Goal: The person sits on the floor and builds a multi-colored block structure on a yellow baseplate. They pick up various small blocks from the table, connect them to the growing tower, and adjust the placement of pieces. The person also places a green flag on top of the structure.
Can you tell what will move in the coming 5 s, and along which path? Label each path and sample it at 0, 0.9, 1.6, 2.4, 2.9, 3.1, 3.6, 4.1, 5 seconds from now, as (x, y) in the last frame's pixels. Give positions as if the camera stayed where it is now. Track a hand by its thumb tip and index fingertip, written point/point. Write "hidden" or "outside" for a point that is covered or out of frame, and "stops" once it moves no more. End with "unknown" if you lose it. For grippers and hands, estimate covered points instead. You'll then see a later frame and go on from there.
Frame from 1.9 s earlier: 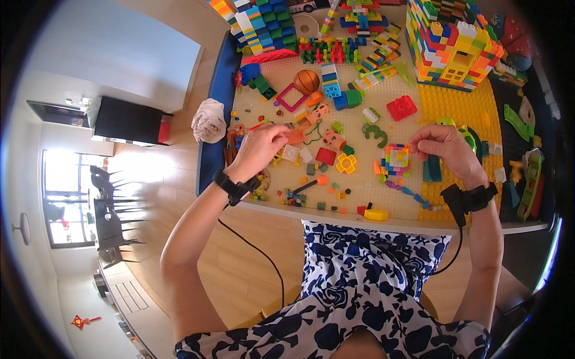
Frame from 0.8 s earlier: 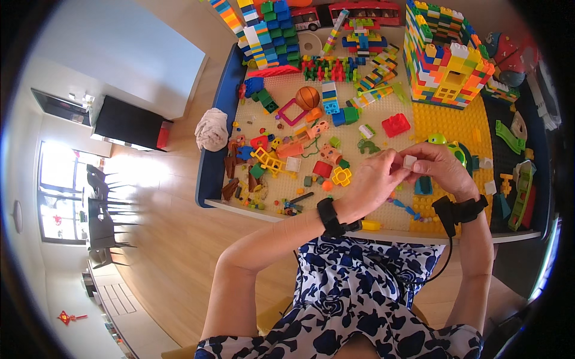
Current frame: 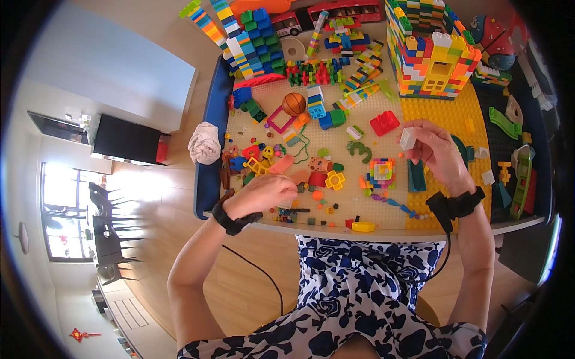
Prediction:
small white block: (408, 139) (414, 127) (412, 127) (418, 122) (415, 123) (413, 125) (419, 123) (421, 140) (414, 146)
blue, white and yellow block stack: (315, 101) (320, 103) (320, 117) (321, 110) (321, 110) (321, 110) (320, 103) (377, 125) (390, 126)
left hand: (296, 196)/(295, 190) (326, 121)/(320, 95) (303, 128)/(310, 115) (369, 151)/(373, 142) (316, 140)/(313, 134) (311, 130)/(302, 114) (300, 104)/(301, 102) (336, 114)/(350, 109) (393, 142)/(378, 103)
right hand: (418, 127)/(404, 129) (418, 126)/(411, 123) (417, 126)/(410, 126) (423, 121)/(416, 120) (421, 123)/(414, 120) (419, 125)/(412, 123) (424, 123)/(415, 116) (419, 131)/(408, 125) (397, 159)/(388, 133)

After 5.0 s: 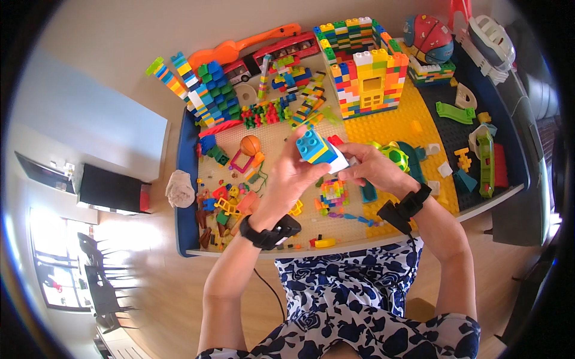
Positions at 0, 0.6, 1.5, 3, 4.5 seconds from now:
blue, white and yellow block stack: (321, 151) (267, 126) (263, 131) stops
dark green block piece: (218, 155) (218, 155) (218, 155) (229, 146) (228, 144)
left hand: (326, 163)/(310, 133) (275, 129)/(261, 124) (210, 149)/(205, 154) (238, 153)/(231, 147) (235, 146)/(226, 146)
right hand: (339, 177)/(330, 156) (344, 162)/(338, 160) (345, 165)/(338, 162) (349, 166)/(345, 164) (347, 170)/(343, 168)

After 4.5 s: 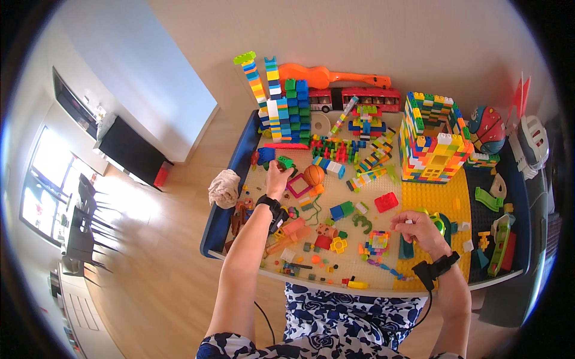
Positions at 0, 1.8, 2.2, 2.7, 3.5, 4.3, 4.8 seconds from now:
small white block: (409, 223) (408, 222) (407, 221) (408, 221) (408, 222) (412, 225) (422, 201)
blue and green block: (341, 211) (341, 211) (341, 211) (341, 211) (341, 211) (344, 210) (334, 199)
pig figure in red dress: (324, 237) hidden (308, 223) (306, 222) stops
left hand: (292, 168)/(282, 164) (313, 254)/(318, 253) (298, 250)/(309, 230) (291, 232)/(294, 220) (288, 222)/(289, 216) (332, 221)/(334, 205) (333, 193)/(336, 197)
right hand: (398, 226)/(393, 223) (397, 225)/(392, 224) (396, 226)/(392, 226) (398, 227)/(392, 223) (397, 227)/(392, 223) (409, 208)/(403, 201) (420, 202)/(419, 189)

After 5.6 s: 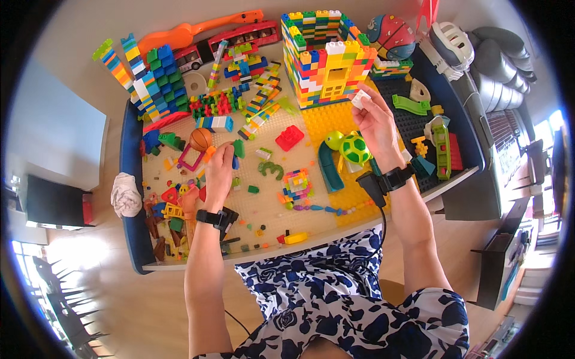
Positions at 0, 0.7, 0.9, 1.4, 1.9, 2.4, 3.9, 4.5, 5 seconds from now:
small white block: (360, 99) (364, 99) (386, 107) (409, 136) hidden hidden (404, 61) (341, 27) (346, 34)
small yellow block: (376, 118) (376, 118) (376, 118) (376, 118) (376, 118) (381, 113) (388, 45) (325, 35) (325, 41)
left hand: (230, 148)/(233, 147) (299, 193)/(301, 171) (301, 196)/(307, 175) (294, 186)/(296, 171) (291, 187)/(292, 173) (293, 188)/(294, 174) (298, 189)/(297, 174) stops
right hand: (364, 97)/(358, 88) (372, 99)/(366, 88) (392, 108)/(385, 98) (409, 138)/(406, 130) (376, 151)/(375, 134) (378, 118)/(382, 120) (390, 45)/(383, 41) (327, 33)/(328, 33) (329, 42)/(328, 35)

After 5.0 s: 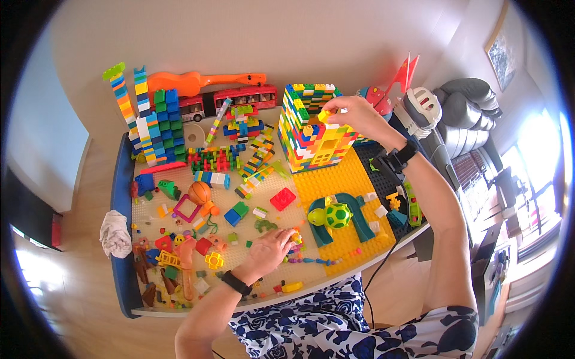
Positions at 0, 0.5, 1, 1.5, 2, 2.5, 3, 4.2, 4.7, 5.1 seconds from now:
small white block: (342, 110) hidden hidden hidden hidden hidden (368, 145) (353, 121) stops
right hand: (328, 117)/(327, 110) (322, 122)/(321, 115) (321, 121)/(319, 114) (323, 122)/(319, 115) (322, 123)/(320, 118) (317, 127)/(312, 117) (364, 148)/(359, 138) (354, 122)/(351, 116) stops

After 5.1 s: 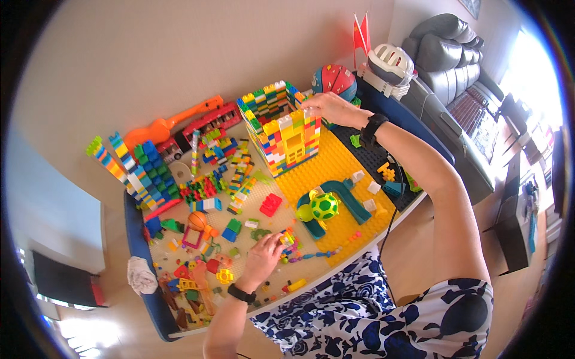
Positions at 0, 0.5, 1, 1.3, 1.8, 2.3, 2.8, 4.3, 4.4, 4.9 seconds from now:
lime green toy flag: (261, 178) (261, 178) (261, 178) (261, 178) (261, 178) (261, 178) (261, 178) (341, 79) (341, 72) (291, 68)
left hand: (283, 247)/(279, 235) (280, 246)/(277, 233) (275, 247)/(272, 232) (282, 260)/(277, 245) (227, 250)/(223, 240) (208, 206)/(209, 203) (233, 195)/(232, 197) (284, 205)/(286, 201) (281, 205)/(281, 201) (291, 212)/(292, 209)
right hand: (310, 112)/(304, 108) (342, 211)/(340, 207) (337, 241)/(337, 238) (336, 235)/(337, 232) (336, 234)/(338, 233) (338, 236)/(342, 235) (340, 241)/(343, 239) (324, 128)/(325, 136) (323, 111)/(323, 119) (290, 104)/(290, 103)

